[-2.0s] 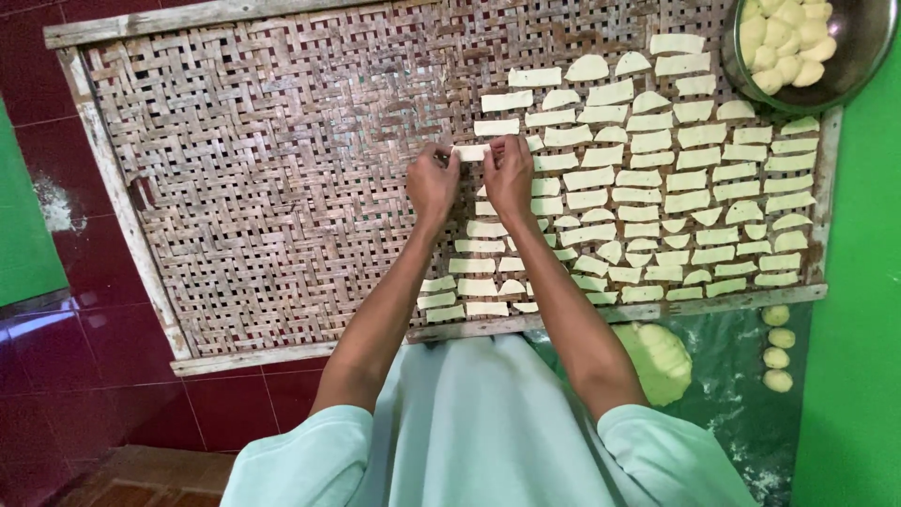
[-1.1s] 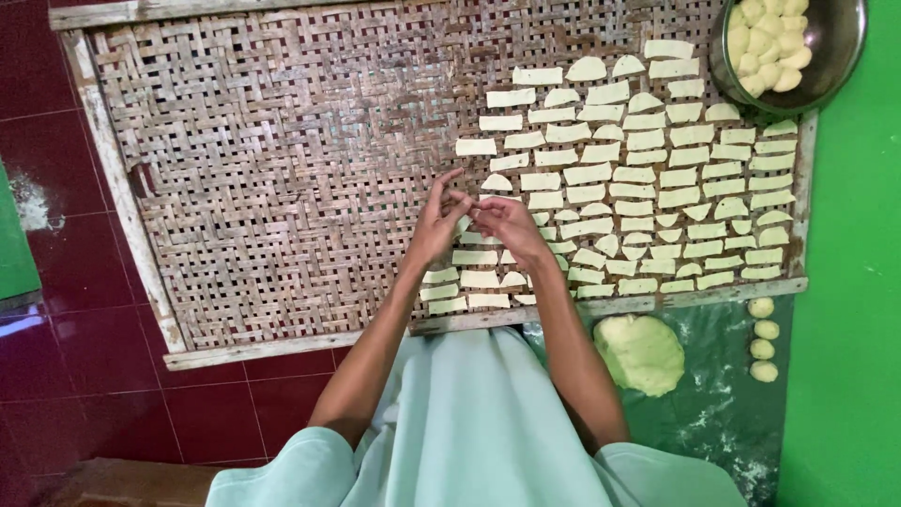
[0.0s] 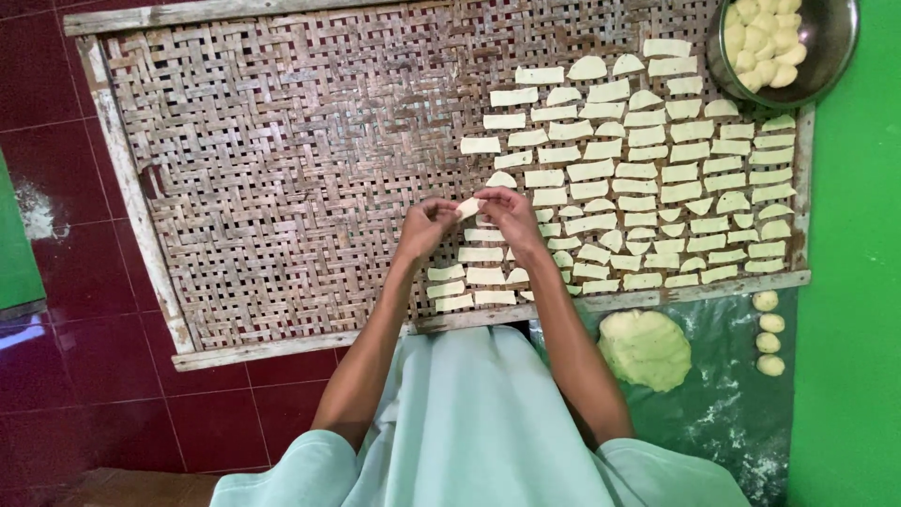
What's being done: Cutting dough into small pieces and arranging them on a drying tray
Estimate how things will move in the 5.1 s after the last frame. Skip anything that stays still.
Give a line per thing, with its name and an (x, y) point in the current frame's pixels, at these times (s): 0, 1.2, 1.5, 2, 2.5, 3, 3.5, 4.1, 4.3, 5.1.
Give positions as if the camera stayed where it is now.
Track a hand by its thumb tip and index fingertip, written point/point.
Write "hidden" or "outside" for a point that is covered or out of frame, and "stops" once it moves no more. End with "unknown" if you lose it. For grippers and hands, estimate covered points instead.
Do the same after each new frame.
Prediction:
half-moon dough piece: (469, 207) (476, 163) (473, 163) (478, 122) stops
rectangular dough strip: hidden hidden hidden hidden (615, 435) (615, 435) (615, 435) hidden hidden (647, 457)
small half-moon dough piece: hidden hidden hidden hidden (649, 493) (690, 502) outside outside outside outside
left hand: (459, 217)/(458, 208) (467, 162)/(464, 146) (465, 161)/(460, 143) (466, 175)/(464, 165) (565, 293)/(571, 288) (627, 422)/(632, 415) (645, 445)/(652, 435) (666, 447)/(677, 440) (666, 447)/(674, 442) (683, 495)/(695, 492)
right hand: (479, 208)/(476, 195) (493, 162)/(490, 154) (488, 163)/(490, 156) (516, 173)/(514, 164) (581, 321)/(585, 312) (659, 451)/(667, 445) (683, 472)/(691, 469) (675, 489)/(684, 490) (672, 506)/(680, 506) (664, 492)/(661, 481)

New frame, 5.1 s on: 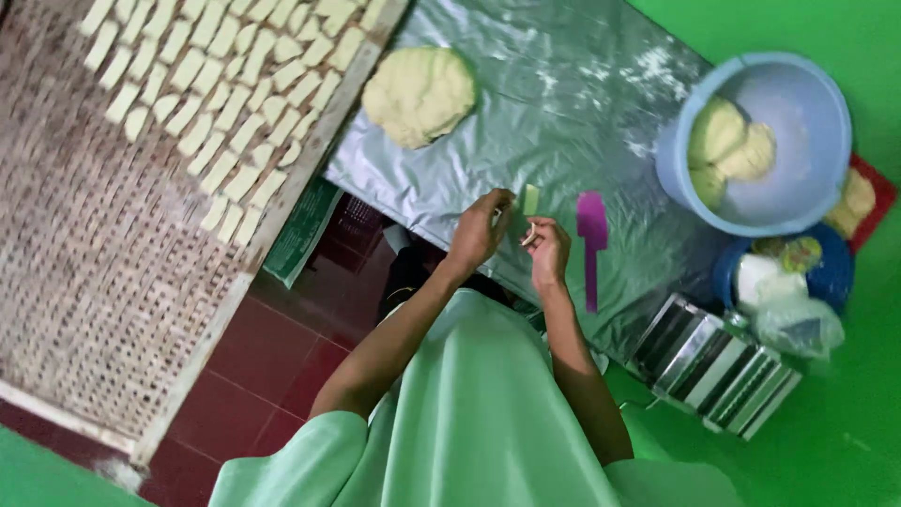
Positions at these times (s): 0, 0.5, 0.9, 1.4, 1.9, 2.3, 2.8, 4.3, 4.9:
rectangular dough strip: (497, 215) (429, 213) (316, 220) (217, 238) (157, 230) (143, 195) (159, 159) (170, 141) (170, 141)
small half-moon dough piece: (529, 234) (442, 238) hidden hidden hidden hidden hidden (180, 158) (182, 159)
left hand: (509, 211)/(511, 199) (398, 211)/(401, 206) (239, 227)/(247, 222) (133, 259)/(145, 262) (145, 319)/(144, 308) (43, 227)/(75, 219) (64, 170)/(70, 173) (69, 166)/(85, 168) (67, 172)/(68, 176)
right hand: (536, 224)/(531, 219) (431, 214)/(425, 222) (281, 226)/(284, 221) (112, 250)/(113, 245) (59, 256)/(57, 253) outside/(4, 217) (76, 151)/(87, 148) (57, 153)/(68, 146) (77, 160)/(69, 153)

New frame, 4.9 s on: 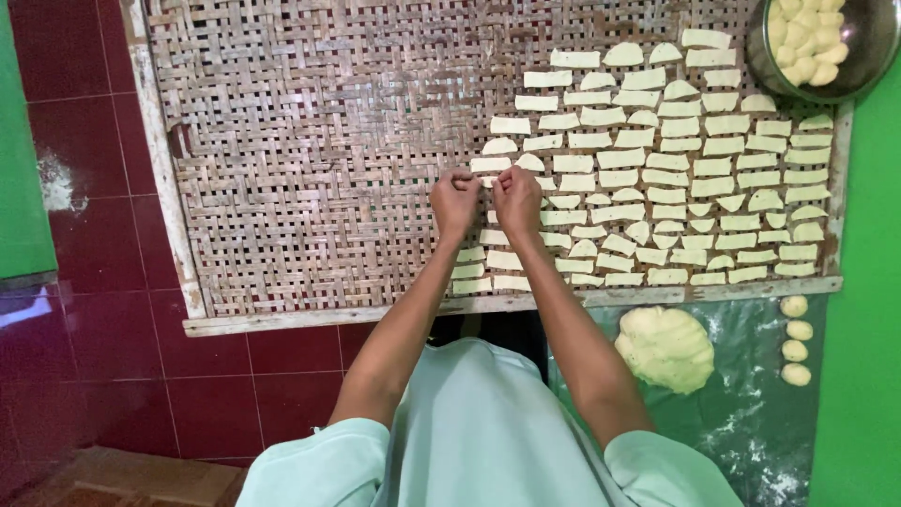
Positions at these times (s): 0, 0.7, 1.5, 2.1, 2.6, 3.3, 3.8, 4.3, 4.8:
short dough strip: (621, 495) (621, 495) outside (615, 455) (504, 345) (476, 209) (474, 193) (472, 190) (472, 173)
left hand: (478, 183)/(472, 179) (533, 327)/(532, 330) (646, 506)/(634, 502) (601, 461)/(593, 451) (494, 363)/(489, 350) (452, 214)/(448, 200) (454, 195)/(452, 182) (449, 187)/(448, 178) (470, 220)/(477, 201)
right hand: (494, 186)/(501, 184) (590, 364)/(597, 357) outside (631, 474)/(641, 461) (518, 367)/(514, 354) (486, 213)/(490, 209) (485, 195)/(488, 191) (492, 190)/(492, 186) (546, 257)/(547, 250)

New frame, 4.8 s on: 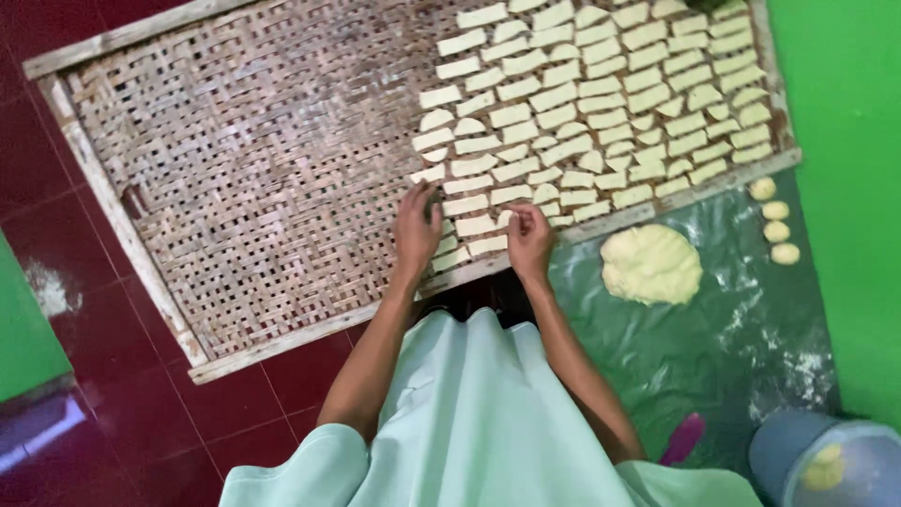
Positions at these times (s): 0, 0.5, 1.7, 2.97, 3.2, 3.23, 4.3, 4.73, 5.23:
small dough ball: (784, 253) (784, 253) (784, 253) (663, 345) (658, 381) (657, 387) outside outside outside
left hand: (436, 208)/(436, 190) (564, 324)/(572, 313) (699, 339)/(749, 308) (744, 367)/(747, 358) (783, 437)/(756, 424) (782, 451)/(753, 435) outside outside outside
right hand: (514, 218)/(512, 212) (610, 337)/(610, 329) (786, 286)/(823, 286) (773, 417)/(755, 399) (764, 470)/(759, 451) (764, 480)/(759, 461) outside outside outside

